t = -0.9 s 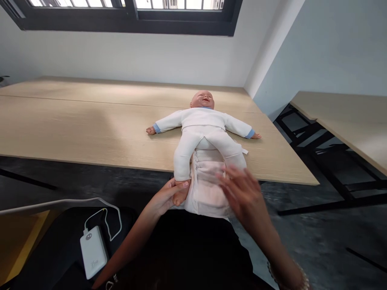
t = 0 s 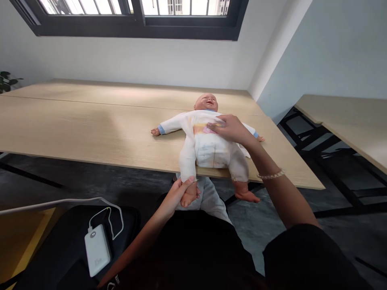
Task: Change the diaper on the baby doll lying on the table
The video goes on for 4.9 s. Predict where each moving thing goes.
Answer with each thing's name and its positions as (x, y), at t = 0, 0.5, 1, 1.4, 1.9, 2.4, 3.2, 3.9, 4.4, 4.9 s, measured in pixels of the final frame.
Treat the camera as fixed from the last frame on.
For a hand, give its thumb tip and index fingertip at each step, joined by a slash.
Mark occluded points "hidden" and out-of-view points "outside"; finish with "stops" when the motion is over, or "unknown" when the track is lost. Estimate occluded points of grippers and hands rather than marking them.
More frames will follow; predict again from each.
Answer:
left hand: (197, 176)/(197, 185) (203, 166)/(197, 170) (234, 152)/(239, 150) (235, 136)/(228, 141) (230, 130)/(223, 137) (229, 131)/(226, 136) (232, 132)/(227, 129) (230, 131)/(223, 131) (234, 127)/(225, 132) (228, 125)/(225, 130)
right hand: (207, 125)/(216, 131) (202, 125)/(209, 127) (229, 123)/(229, 125) (234, 148)/(233, 149) (241, 143)/(244, 141) (250, 143)/(246, 139) (227, 118)/(230, 121) (237, 124)/(240, 122) (230, 127)/(232, 121) (226, 131)/(233, 123)

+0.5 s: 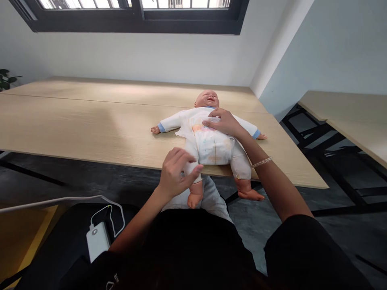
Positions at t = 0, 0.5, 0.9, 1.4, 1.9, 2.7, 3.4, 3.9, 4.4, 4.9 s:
left hand: (204, 166)/(197, 170) (236, 151)/(240, 149) (236, 135)/(229, 139) (231, 129)/(224, 135) (230, 129)/(227, 134) (233, 131)/(228, 127) (231, 130)/(224, 130) (235, 125)/(226, 131) (229, 124)/(226, 129) (234, 131)/(226, 127)
right hand: (202, 123)/(209, 126) (230, 121)/(230, 124) (235, 147)/(234, 148) (243, 142)/(245, 139) (252, 142)/(247, 137) (228, 116)/(231, 119) (239, 122)/(241, 120) (231, 126)/(233, 119) (227, 129)/(234, 122) (232, 125)/(234, 121)

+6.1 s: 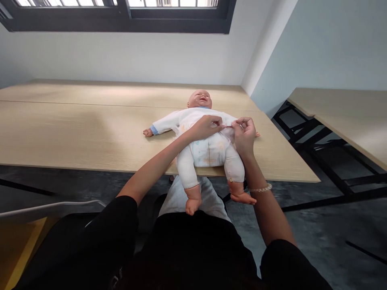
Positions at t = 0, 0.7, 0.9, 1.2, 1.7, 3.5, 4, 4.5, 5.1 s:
left hand: (225, 127)/(218, 131) (215, 129)/(214, 124) (211, 126)/(211, 123) (212, 118)/(212, 117) (180, 136)/(180, 141) (193, 139)/(194, 129) (181, 134)/(178, 128) (175, 134)/(176, 130) (170, 126)/(169, 119)
right hand: (234, 123)/(239, 123) (224, 119)/(233, 120) (211, 126)/(213, 126) (206, 136)/(200, 139) (204, 144)/(198, 128) (207, 165)/(208, 127) (207, 165)/(205, 130) (198, 135)/(196, 126) (173, 124)/(173, 124)

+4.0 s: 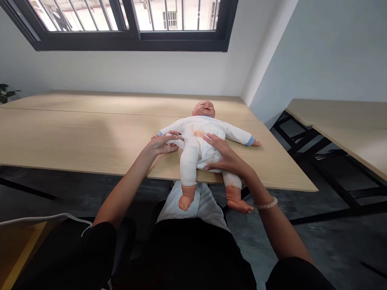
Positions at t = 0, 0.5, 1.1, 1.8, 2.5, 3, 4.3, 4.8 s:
left hand: (180, 141)/(178, 135) (175, 141)/(176, 137) (171, 133)/(170, 127) (181, 139)/(178, 136) (176, 134)/(172, 133) (171, 135)/(169, 131) (174, 133)/(172, 130) (171, 116)/(175, 126)
right hand: (204, 171)/(203, 137) (195, 142)/(194, 133) (173, 131)/(173, 131) (169, 130)/(171, 129) (175, 135)/(172, 133) (182, 134)/(175, 131) (172, 139)/(172, 132) (177, 133)/(173, 135)

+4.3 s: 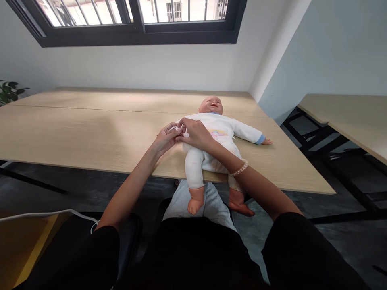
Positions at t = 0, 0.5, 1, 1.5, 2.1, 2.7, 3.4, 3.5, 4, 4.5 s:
left hand: (182, 131)/(179, 128) (178, 113)/(183, 123) (200, 128)/(198, 134) (204, 137)/(201, 132) (216, 145)/(216, 144) (221, 159)/(222, 134) (201, 167)/(202, 161) (201, 168)/(202, 165) (205, 165)/(203, 152) (204, 164)/(205, 143)
right hand: (179, 137)/(179, 130) (185, 131)/(180, 132) (201, 128)/(198, 128) (208, 134)/(209, 125) (220, 131)/(218, 122) (216, 144)/(214, 136) (228, 170)/(232, 162) (228, 170)/(231, 164) (224, 168)/(228, 159) (232, 159)/(232, 150)

